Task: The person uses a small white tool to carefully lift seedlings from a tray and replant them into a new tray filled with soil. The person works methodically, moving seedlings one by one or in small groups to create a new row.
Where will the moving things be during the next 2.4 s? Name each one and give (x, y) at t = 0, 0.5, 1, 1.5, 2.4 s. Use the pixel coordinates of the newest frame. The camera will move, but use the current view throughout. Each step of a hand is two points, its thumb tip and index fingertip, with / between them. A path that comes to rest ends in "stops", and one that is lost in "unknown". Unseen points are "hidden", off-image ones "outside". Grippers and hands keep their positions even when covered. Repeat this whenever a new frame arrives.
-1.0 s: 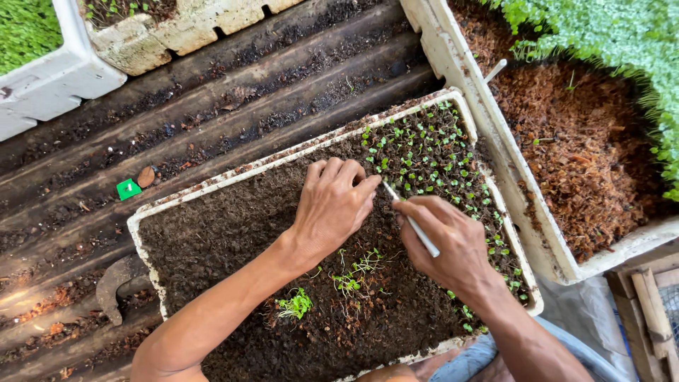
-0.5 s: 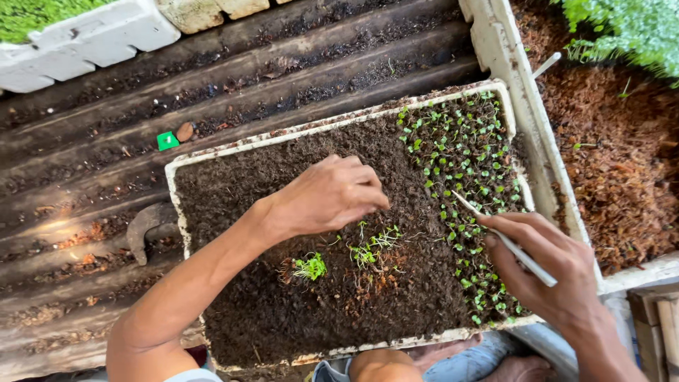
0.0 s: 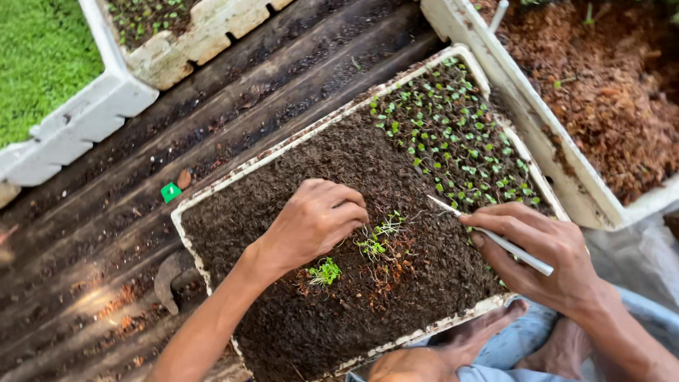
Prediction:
small white pointed tool: (491, 235) (448, 153) (414, 137) (397, 139) (433, 193)
left hand: (362, 226)/(365, 217) (353, 180)/(353, 172) (356, 165)/(357, 161) (365, 167)/(363, 162) (393, 160)/(392, 156)
right hand: (477, 241)/(462, 225) (426, 167)/(423, 160) (401, 150)/(401, 146) (397, 154)/(401, 153) (420, 194)/(412, 181)

